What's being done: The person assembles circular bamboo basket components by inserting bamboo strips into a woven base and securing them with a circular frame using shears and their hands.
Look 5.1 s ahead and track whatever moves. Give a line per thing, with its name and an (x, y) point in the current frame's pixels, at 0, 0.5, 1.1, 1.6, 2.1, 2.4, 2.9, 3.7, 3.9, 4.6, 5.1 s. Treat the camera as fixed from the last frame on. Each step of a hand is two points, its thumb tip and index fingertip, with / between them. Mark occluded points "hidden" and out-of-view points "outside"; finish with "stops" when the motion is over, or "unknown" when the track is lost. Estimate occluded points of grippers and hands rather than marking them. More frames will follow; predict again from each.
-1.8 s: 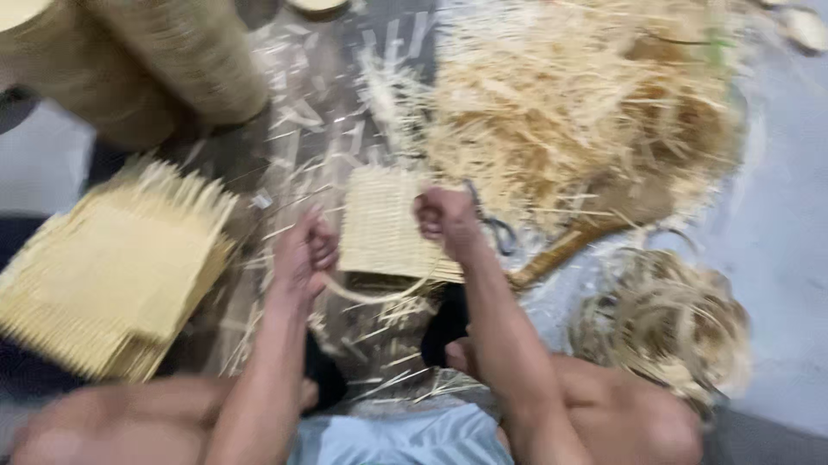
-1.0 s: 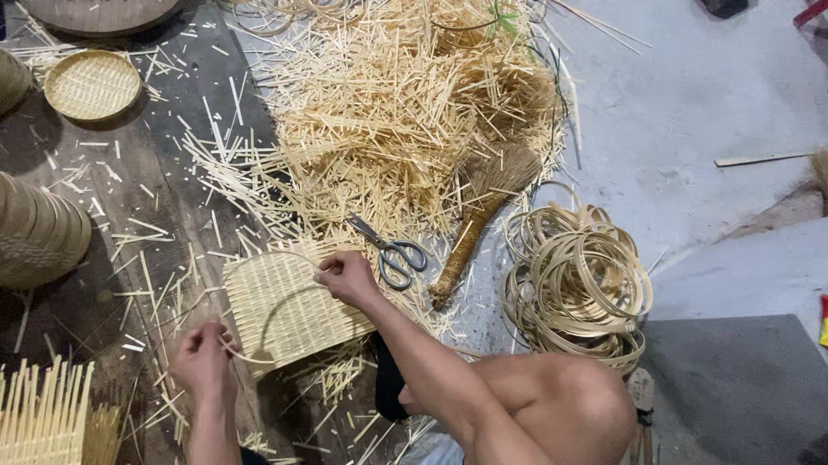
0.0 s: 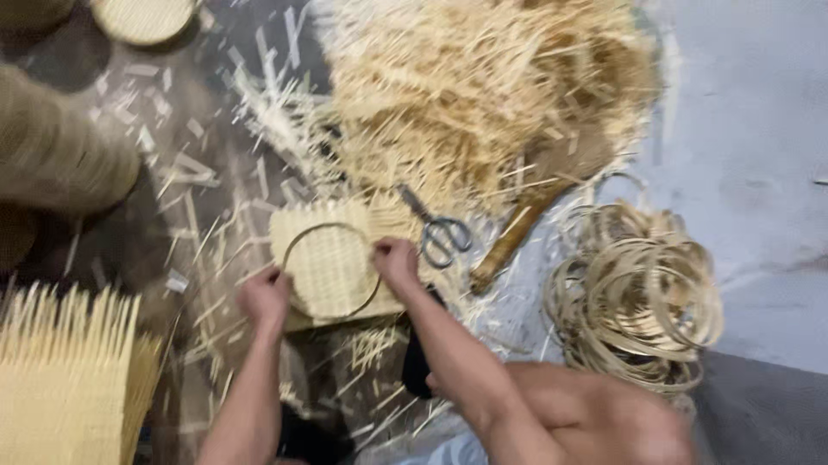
bamboo hoop: (331, 270) (336, 269) (339, 268) (349, 272) (352, 271) (353, 271) (351, 270) (355, 255) (355, 256) (350, 260) (346, 260)
left hand: (284, 276)/(278, 271) (289, 275)/(281, 272) (297, 280)/(287, 276) (308, 282)/(298, 279) (313, 278)/(309, 278) (312, 280)/(306, 280) (311, 274)/(306, 273) (318, 258)/(308, 258) (314, 261)/(301, 258) (314, 266)/(308, 264) (311, 270)/(305, 269)
right hand: (377, 253)/(376, 245) (375, 255)/(381, 245) (377, 244)/(380, 239) (383, 246)/(388, 244) (387, 246)/(391, 241) (390, 244)/(391, 239) (391, 244)/(391, 241) (396, 232)/(397, 232) (395, 232)/(398, 231) (388, 235)/(392, 232) (354, 268)/(367, 228)

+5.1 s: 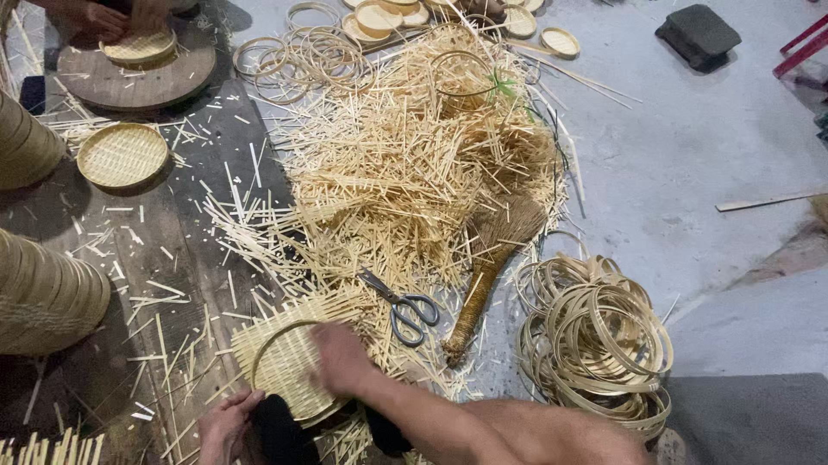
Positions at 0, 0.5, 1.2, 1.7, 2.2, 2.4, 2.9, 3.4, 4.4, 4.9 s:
bamboo hoop: (300, 371) (302, 381) (293, 384) (286, 415) (299, 402) (293, 381) (311, 392) hidden hidden hidden
woven bamboo mat: (292, 364) (298, 369) (290, 368) (284, 411) (293, 405) (284, 388) (305, 396) (301, 421) (310, 411) (316, 410)
round wooden mold: hidden hidden hidden hidden hidden (303, 395) (310, 389) (299, 427) (303, 409) (309, 409)
metal shears: (402, 306) (402, 306) (402, 306) (402, 306) (402, 306) (402, 306) (402, 306) (389, 340) (374, 373) (366, 368)
left hand: (263, 390)/(257, 391) (273, 350)/(274, 344) (263, 350)/(264, 343) (257, 369)/(255, 374) (292, 377)/(273, 359) (300, 359)/(283, 343) (324, 435)/(333, 417) (338, 418)/(295, 393) (332, 407)/(250, 387) (339, 408)/(263, 390)
right hand: (307, 378)/(315, 333) (280, 444)/(268, 405) (283, 438)/(269, 405) (276, 358)/(274, 366) (317, 353)/(301, 342) (383, 328)/(400, 325) (430, 356)/(433, 346) (409, 370)/(414, 344) (389, 386)/(395, 358) (391, 370)/(389, 351)

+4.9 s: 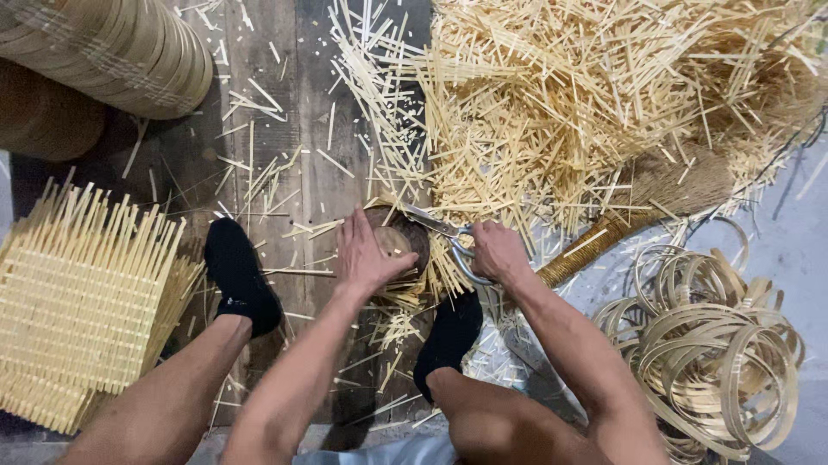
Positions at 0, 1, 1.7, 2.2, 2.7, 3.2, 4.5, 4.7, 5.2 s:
woven bamboo mat: (399, 253) (402, 263) (380, 248) (378, 252) (375, 253) (369, 251) (396, 238) (398, 240) hidden
metal shears: (455, 238) (455, 230) (463, 236) (461, 244) (463, 246) (459, 245) (454, 250) (439, 244) (443, 256)
left hand: (415, 259)/(354, 206) (404, 270)/(402, 214) (402, 264)/(372, 208) (403, 270)/(378, 219) (394, 283)/(397, 225) (415, 269)/(366, 222) (417, 273)/(395, 215) (413, 276)/(398, 218) (410, 286)/(399, 223)
right hand: (476, 251)/(482, 232) (460, 244)/(474, 232) (461, 249)/(477, 239) (464, 253)/(479, 243) (465, 254)/(484, 240) (459, 254)/(478, 238) stops

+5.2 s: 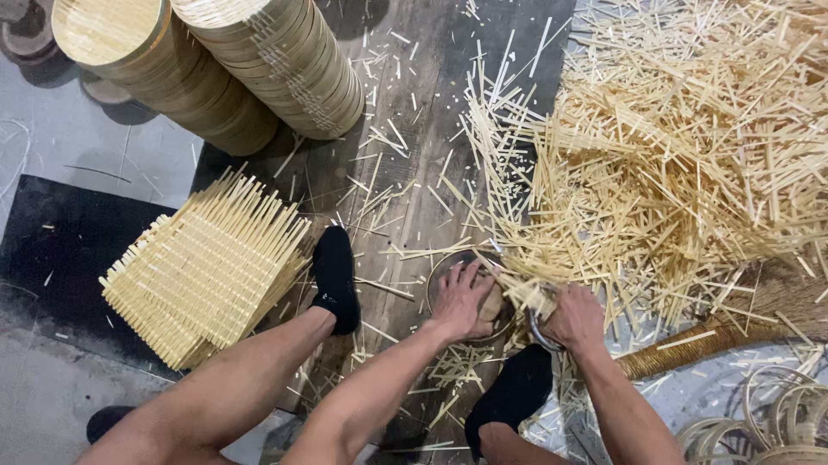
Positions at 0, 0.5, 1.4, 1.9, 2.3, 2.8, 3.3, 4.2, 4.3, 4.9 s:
bamboo hoop: hidden hidden hidden hidden hidden hidden hidden (481, 283) (477, 283) (500, 273)
round wooden mold: (471, 296) (470, 292) (471, 291) (468, 308) (470, 307) (471, 305) (482, 292) (484, 281) (481, 281) (500, 297)
metal shears: (534, 310) (545, 306) (618, 289) stops
left hand: (493, 333)/(494, 267) (489, 328)/(493, 264) (493, 328)/(490, 265) (491, 264)/(485, 254) (496, 265)/(487, 258) (502, 264)/(488, 259) (453, 265)/(442, 267) (454, 297)/(462, 299) (450, 295)/(456, 298) (483, 279)/(485, 262)
right hand: (544, 312)/(563, 293) (554, 314)/(567, 300) (587, 298)/(625, 305) (507, 309)/(515, 300) (561, 276)/(556, 284) (510, 305)/(510, 310) (518, 304)/(518, 311) (507, 311)/(508, 321) (506, 309)/(505, 320) (495, 297)/(517, 273)

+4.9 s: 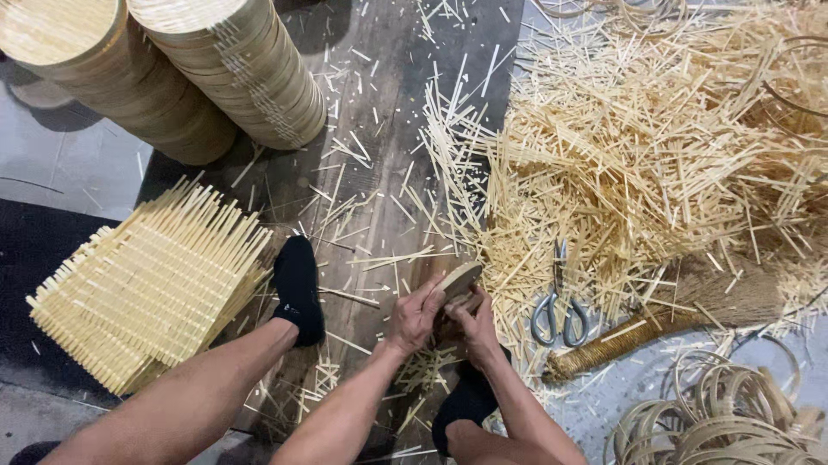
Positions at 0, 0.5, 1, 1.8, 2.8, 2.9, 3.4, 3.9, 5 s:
bamboo hoop: (455, 284) (395, 307) (411, 68) (440, 35) stops
woven bamboo mat: (455, 284) (395, 307) (411, 68) (440, 35) stops
round wooden mold: (457, 307) (480, 316) (481, 322) (442, 286) hidden hidden hidden hidden hidden
woven bamboo mat: (155, 280) (155, 280) (155, 280) (155, 280) (447, 285) (447, 288) (443, 285) (423, 274) (461, 281)
left hand: (439, 290)/(441, 273) (360, 285)/(358, 284) (403, 236)/(407, 247) (292, 276)/(272, 241) (427, 329)/(435, 304) (406, 296)/(393, 271) (382, 280)/(374, 277) (377, 271)/(357, 255) (501, 287)/(504, 278)
right hand: (452, 308)/(473, 285) (505, 326)/(493, 300) (504, 331)/(489, 310) (467, 310)/(461, 309) (502, 311)/(498, 296) (501, 313)/(498, 297) (505, 309)/(506, 301) (802, 452)/outside (540, 303)/(552, 288)

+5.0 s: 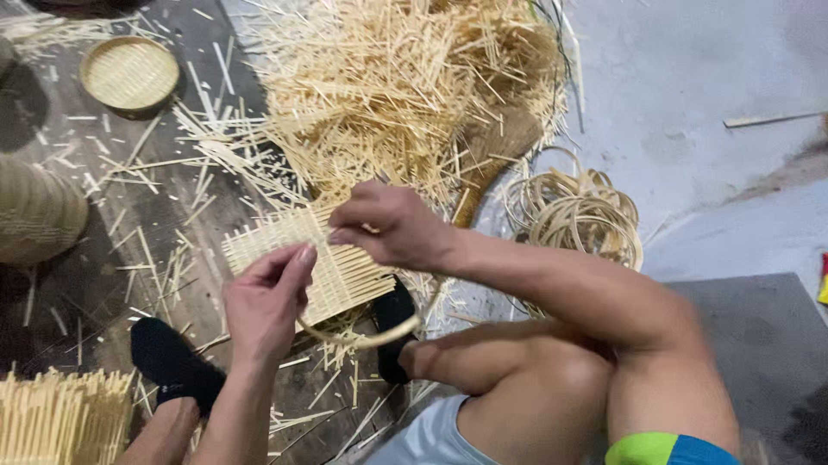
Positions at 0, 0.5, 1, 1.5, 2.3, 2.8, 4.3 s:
woven bamboo mat: (310, 265) (310, 265) (310, 265) (310, 265) (310, 265) (310, 265) (274, 272)
bamboo hoop: (365, 287) (349, 334) (285, 268) (293, 287) (300, 295) (304, 292) (309, 287)
left hand: (308, 251)/(311, 245) (231, 244)/(266, 297) (188, 260)/(213, 259) (217, 262)/(222, 284) (248, 307)/(243, 300) (260, 309)/(252, 306) (290, 258)/(286, 249)
right hand: (336, 240)/(337, 223) (274, 307)/(291, 290) (344, 203)/(330, 223) (336, 215)/(340, 244) (335, 265)/(338, 259) (340, 267)/(342, 260) (299, 353)/(278, 303)

